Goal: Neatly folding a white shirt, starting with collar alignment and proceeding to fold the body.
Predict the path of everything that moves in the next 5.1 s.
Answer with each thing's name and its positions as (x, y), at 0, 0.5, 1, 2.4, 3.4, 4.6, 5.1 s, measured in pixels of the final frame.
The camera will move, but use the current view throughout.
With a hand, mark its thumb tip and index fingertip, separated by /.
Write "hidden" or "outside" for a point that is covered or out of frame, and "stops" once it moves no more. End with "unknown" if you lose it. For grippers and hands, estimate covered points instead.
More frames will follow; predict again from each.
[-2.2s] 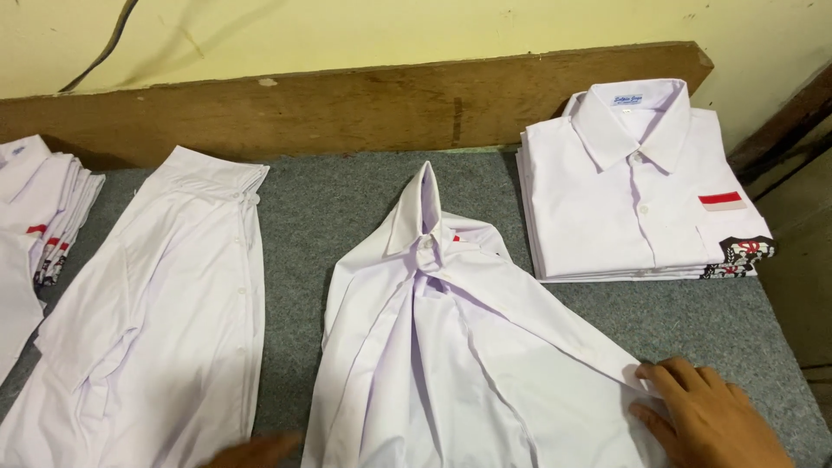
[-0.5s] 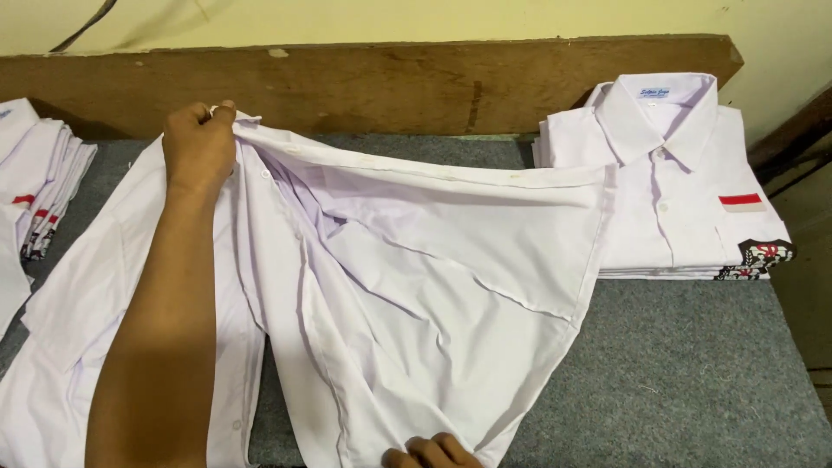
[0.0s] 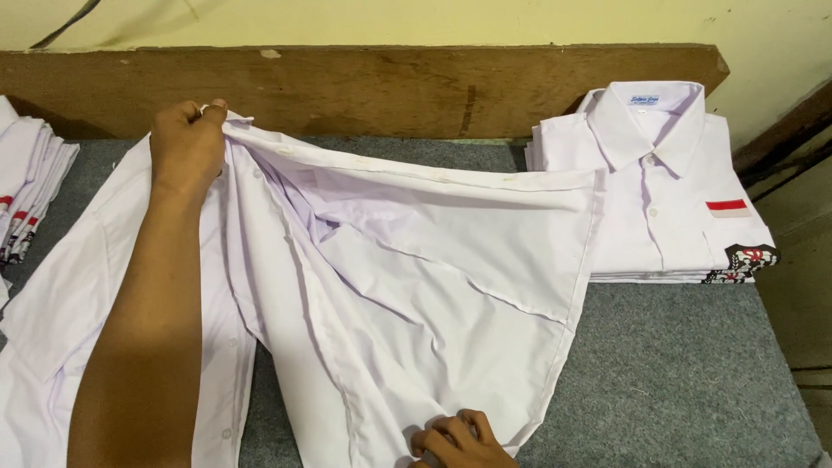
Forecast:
white collared shirt: (406, 292) (404, 298) (407, 279) (406, 277) (409, 281) (450, 448) (499, 367)
left hand: (218, 103)/(194, 136) (218, 105)/(189, 137) (216, 111)/(192, 139) (227, 121)/(233, 118) (222, 127)/(247, 121) (92, 439)/(107, 416) (266, 296)/(279, 279)
right hand: (407, 451)/(422, 450) (467, 435)/(461, 434) (571, 329)/(558, 306) (590, 287)/(583, 273) (548, 278)/(531, 278) outside (701, 330)/(691, 328)

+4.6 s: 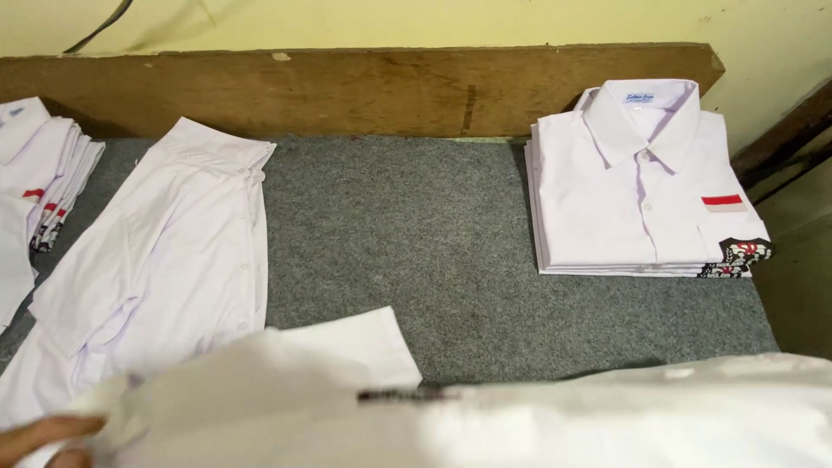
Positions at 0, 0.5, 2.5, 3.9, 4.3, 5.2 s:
white collared shirt: (442, 423) (491, 349) (477, 354) (450, 352) (434, 359) (453, 367)
left hand: (116, 401)/(129, 382) (274, 279)/(286, 264) (233, 293)/(248, 297) (247, 377)/(239, 390) (249, 380)/(233, 399) (318, 370)/(320, 350)
right hand: (229, 427)/(219, 427) (694, 320)/(686, 318) unknown

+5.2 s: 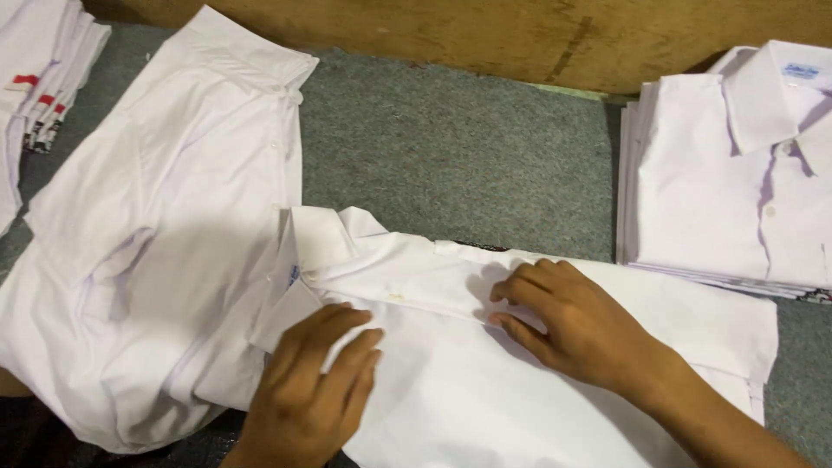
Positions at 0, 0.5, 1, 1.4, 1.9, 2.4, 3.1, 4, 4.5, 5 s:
white collared shirt: (514, 364) (537, 362) (528, 391) (505, 363) (508, 373) (509, 377) (511, 373) (519, 375) (514, 375) (510, 373)
left hand: (369, 354)/(373, 331) (418, 359)/(420, 332) (372, 291)/(374, 300) (392, 317)/(380, 318) (392, 301)/(385, 292) (391, 302)/(392, 304) (394, 297)/(398, 297) (396, 296)/(393, 294) (392, 304)/(389, 296) (389, 293)/(389, 290)
right hand: (495, 319)/(497, 302) (569, 340)/(559, 319) (404, 310)/(412, 290) (412, 281)/(410, 282) (405, 288)/(401, 279) (416, 288)/(402, 284) (415, 284)/(405, 278) (412, 300)/(408, 290) (406, 303)/(411, 301) (404, 308)/(406, 297)

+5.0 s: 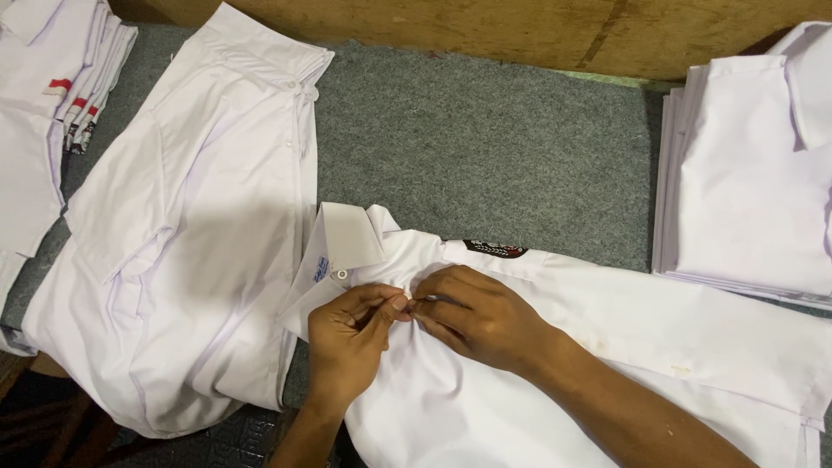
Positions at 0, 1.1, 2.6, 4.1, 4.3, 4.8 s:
white collared shirt: (526, 390) (529, 391) (527, 387) (568, 346) stops
right hand: (413, 319)/(416, 307) (419, 309)/(416, 297) (431, 295)/(411, 282) (421, 301)/(421, 287) (422, 301)/(420, 287) (418, 304)/(418, 296)

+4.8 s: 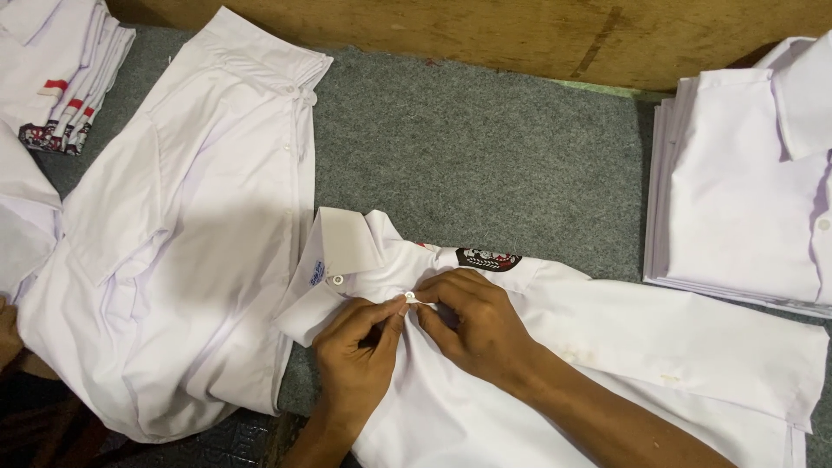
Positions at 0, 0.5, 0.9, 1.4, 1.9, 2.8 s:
white collared shirt: (559, 351) (561, 350) (566, 343) (532, 397) (518, 388) (530, 375)
left hand: (403, 308)/(402, 300) (400, 310)/(387, 313) (407, 312)/(381, 324) (385, 310)/(383, 286) (351, 266)/(317, 308) (335, 257)/(315, 300)
right hand: (415, 308)/(415, 301) (417, 315)/(409, 299) (418, 297)/(416, 309) (439, 332)/(433, 300) (508, 341)/(510, 338) (541, 370)/(552, 366)

